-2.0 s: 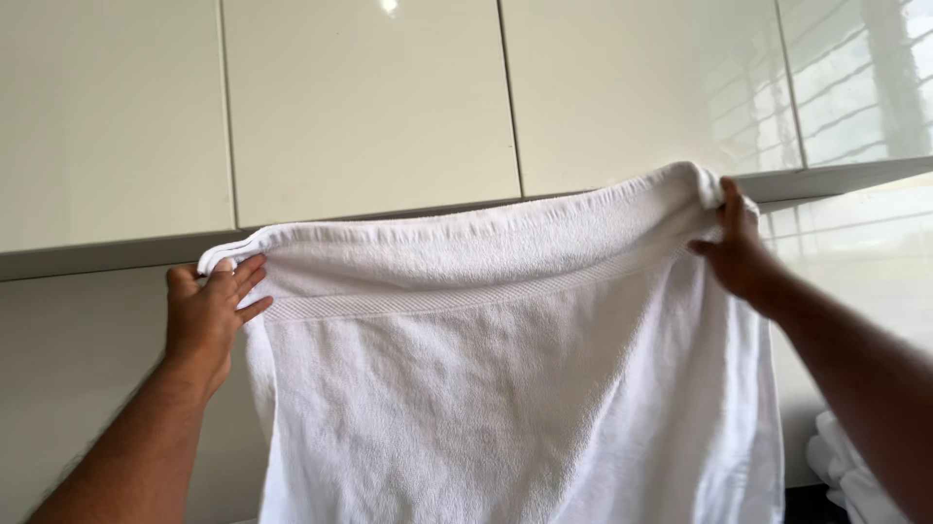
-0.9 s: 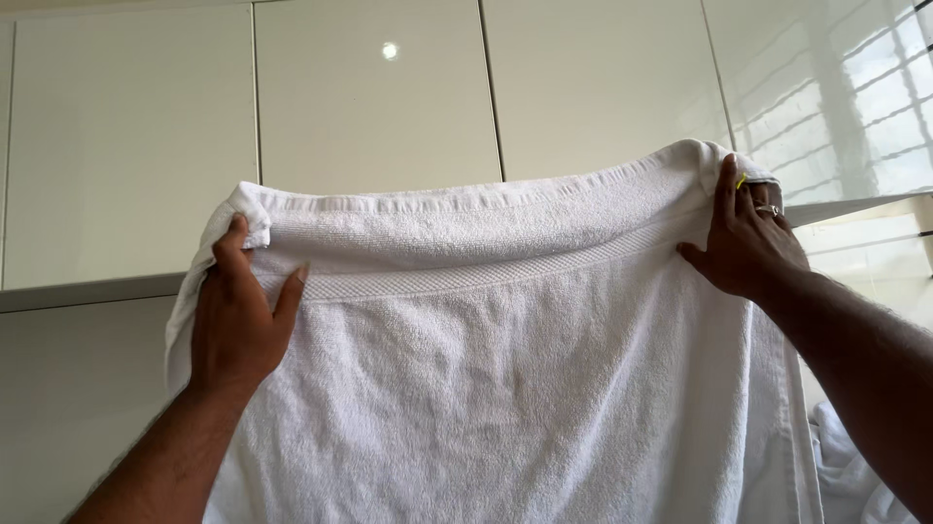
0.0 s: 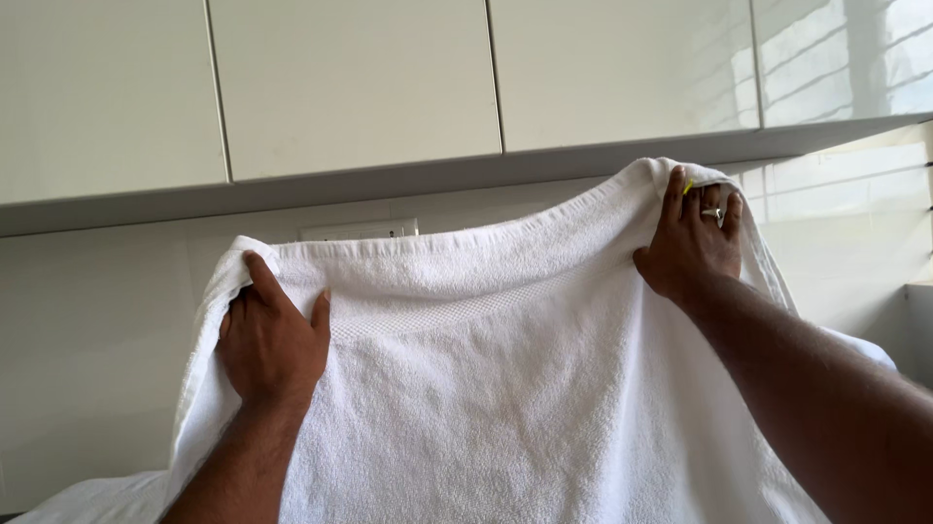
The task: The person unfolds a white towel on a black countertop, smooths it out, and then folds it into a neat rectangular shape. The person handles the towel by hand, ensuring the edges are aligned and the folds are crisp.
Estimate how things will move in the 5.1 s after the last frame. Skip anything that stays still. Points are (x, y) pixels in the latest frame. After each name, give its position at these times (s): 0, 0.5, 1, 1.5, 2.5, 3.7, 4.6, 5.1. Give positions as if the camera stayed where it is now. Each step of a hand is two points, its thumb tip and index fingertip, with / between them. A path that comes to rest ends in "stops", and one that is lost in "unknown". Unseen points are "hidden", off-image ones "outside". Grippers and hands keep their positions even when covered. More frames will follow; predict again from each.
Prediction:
white terry towel: (488, 408) (491, 485) (500, 510) outside outside outside outside outside
left hand: (325, 302)/(244, 258) (333, 390)/(291, 367) (324, 411)/(315, 410) (380, 470)/(334, 453) (417, 469)/(403, 459) (412, 469)/(389, 452) outside outside
right hand: (636, 253)/(685, 169) (620, 363)/(645, 300) (651, 358)/(661, 361) (627, 398)/(638, 388) (556, 442)/(558, 436) (589, 430)/(605, 427) outside/(632, 508) outside/(642, 516)

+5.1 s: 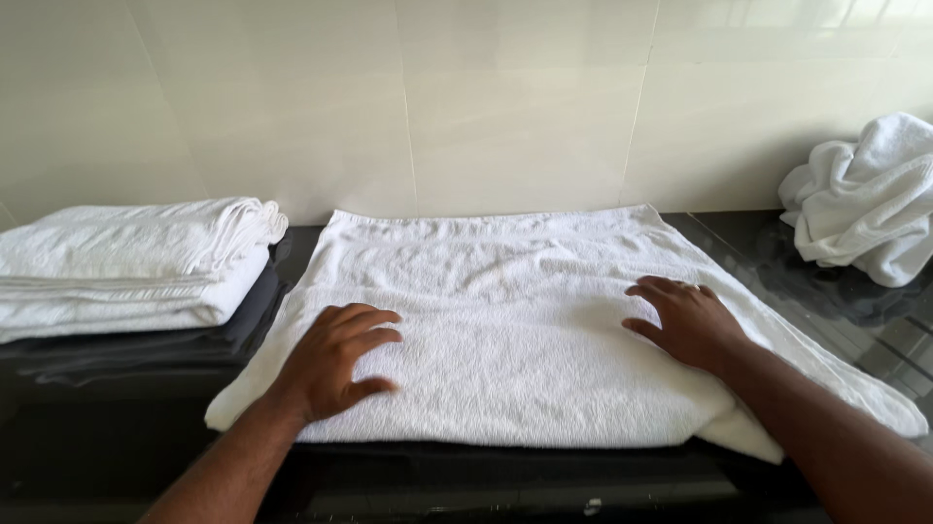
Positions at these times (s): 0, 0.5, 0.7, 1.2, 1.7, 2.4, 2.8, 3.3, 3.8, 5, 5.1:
white terry towel: (525, 323) (527, 303) (525, 293) (519, 291) (525, 286) (531, 284) (513, 305) (508, 315) (500, 325) (503, 320) (511, 317)
left hand: (401, 392)/(397, 340) (429, 365)/(432, 352) (433, 322)/(428, 300) (367, 379)/(329, 409) (338, 318)/(310, 330) (286, 268)/(275, 289) (266, 334)/(235, 333) (256, 434)/(252, 402) (283, 313)/(263, 297) (322, 269)/(309, 271) (320, 252)/(312, 257)
right hand: (622, 325)/(630, 292) (582, 415)/(546, 355) (572, 333)/(559, 299) (559, 316)/(558, 325) (570, 317)/(569, 321) (590, 289)/(585, 291) (590, 309)/(574, 301) (676, 322)/(672, 303) (680, 332)/(684, 329) (678, 260)/(692, 227) (687, 239)/(698, 218)

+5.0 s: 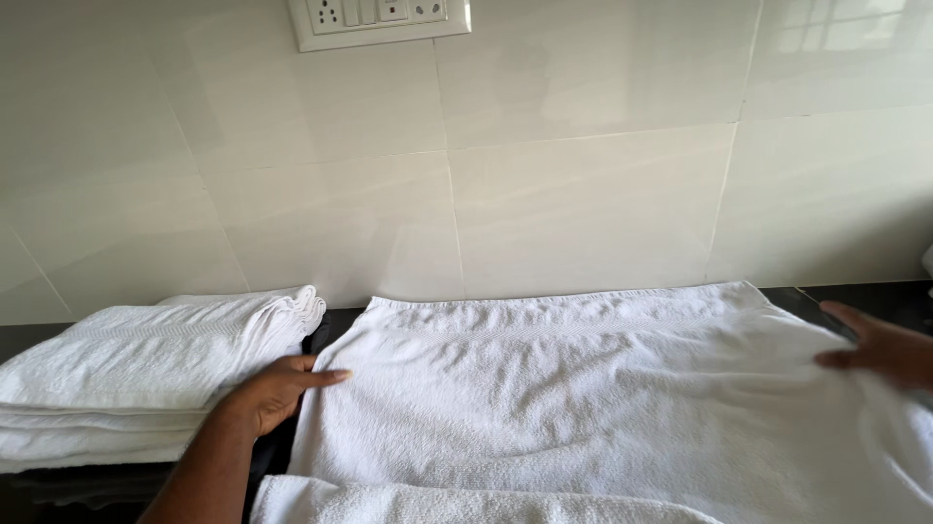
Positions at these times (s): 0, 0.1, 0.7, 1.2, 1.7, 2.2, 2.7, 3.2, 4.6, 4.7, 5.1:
white terry towel: (569, 437) (579, 433) (574, 381) (565, 378) (580, 378) (580, 378) (582, 383) (576, 379) (553, 372) (549, 368) (540, 374)
left hand: (343, 378)/(331, 372) (340, 359)/(334, 357) (361, 281)/(356, 273) (387, 311)/(355, 293) (377, 430)/(345, 402) (379, 459)/(336, 426) (357, 455)/(327, 442) (329, 438)/(329, 443) (362, 460)/(341, 396) (361, 459)/(359, 417) (338, 436)/(324, 388)
right hand: (803, 356)/(814, 308) (813, 327)/(820, 295) (778, 264)/(766, 252) (714, 303)/(746, 279) (775, 355)/(792, 325) (821, 515)/(792, 413) (837, 420)/(871, 411) (840, 438)/(857, 440) (810, 491)/(802, 440) (809, 453)/(810, 423) (834, 382)/(838, 350)

